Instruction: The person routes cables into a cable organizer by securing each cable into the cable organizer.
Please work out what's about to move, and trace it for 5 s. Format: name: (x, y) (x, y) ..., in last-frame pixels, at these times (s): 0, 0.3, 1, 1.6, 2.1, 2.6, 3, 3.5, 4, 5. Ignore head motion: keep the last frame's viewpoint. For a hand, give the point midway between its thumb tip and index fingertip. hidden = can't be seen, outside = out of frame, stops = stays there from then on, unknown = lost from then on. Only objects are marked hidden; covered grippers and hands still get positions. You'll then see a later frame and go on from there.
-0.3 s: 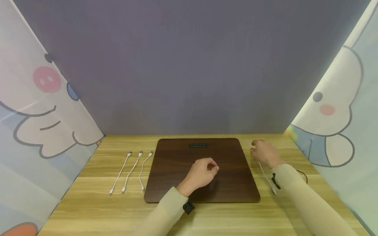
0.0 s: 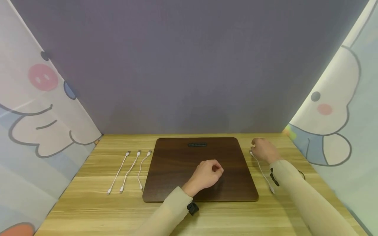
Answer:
short white USB cable: (262, 172) (262, 172) (262, 172) (264, 174) (264, 177) (261, 177) (258, 174) (256, 170) (251, 168) (231, 163)
left hand: (224, 174) (229, 180) (238, 182) (245, 184) (253, 185) (254, 183) (263, 182) (262, 180) (257, 178) (236, 179)
right hand: (255, 147) (255, 153) (257, 157) (255, 160) (255, 160) (249, 158) (248, 153) (248, 149) (247, 146) (231, 143)

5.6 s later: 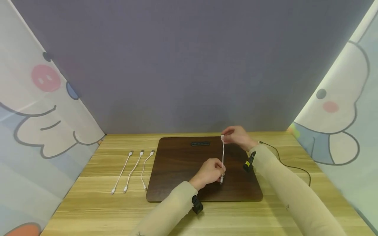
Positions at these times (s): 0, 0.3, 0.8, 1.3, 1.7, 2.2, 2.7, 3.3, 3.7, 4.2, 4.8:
short white USB cable: (223, 159) (218, 157) (211, 154) (206, 152) (205, 154) stops
left hand: (227, 173) (221, 170) (214, 166) (209, 165) (209, 167) (208, 166) (208, 168) (206, 168) (206, 168) (205, 169) (206, 173)
right hand: (222, 138) (218, 137) (211, 134) (205, 134) (203, 136) (203, 138) stops

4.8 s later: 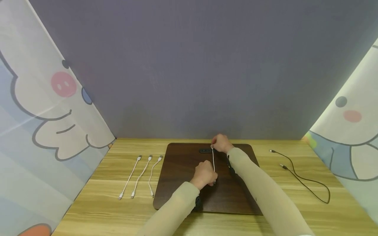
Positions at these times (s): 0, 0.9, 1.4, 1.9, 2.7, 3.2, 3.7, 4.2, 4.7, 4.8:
black USB cable: (315, 188) (315, 188) (315, 188) (315, 188) (315, 188) (299, 181) (297, 185) (294, 198) (281, 198) (279, 197)
left hand: (215, 181) (216, 183) (213, 185) (211, 185) (225, 180) (231, 182) (237, 181) (243, 183) (251, 185) (253, 185)
right hand: (211, 147) (225, 145) (241, 148) (262, 153) (283, 164) (287, 169) (278, 168) (270, 166) (261, 159) (260, 158)

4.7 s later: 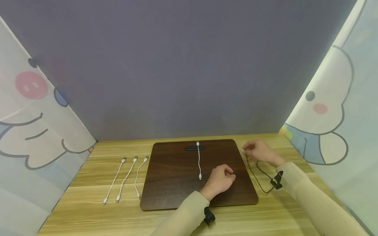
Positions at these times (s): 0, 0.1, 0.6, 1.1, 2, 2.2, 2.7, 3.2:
black USB cable: (264, 187) (262, 187) (256, 183) (252, 181) (238, 174) (234, 176) (230, 177) (225, 176)
left hand: (236, 178) (238, 178) (245, 177) (243, 172) (226, 162) (221, 163) (215, 164) (210, 165)
right hand: (245, 153) (243, 151) (238, 147) (233, 144) (221, 133) (217, 133) (211, 133) (206, 132)

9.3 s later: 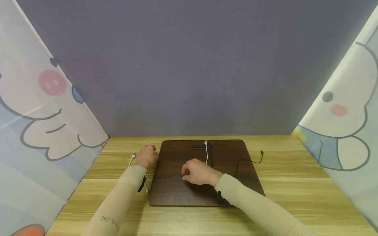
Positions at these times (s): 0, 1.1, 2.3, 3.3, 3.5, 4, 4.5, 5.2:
wavy white USB cable: (145, 174) (145, 173) (156, 172) (165, 166) (169, 165) (179, 162) (187, 160) (195, 158)
left hand: (152, 155) (152, 160) (164, 150) (168, 143) (170, 143) (178, 139) (186, 136) (196, 135)
right hand: (181, 181) (168, 188) (155, 182) (161, 183) (166, 183) (178, 181) (188, 180) (197, 179)

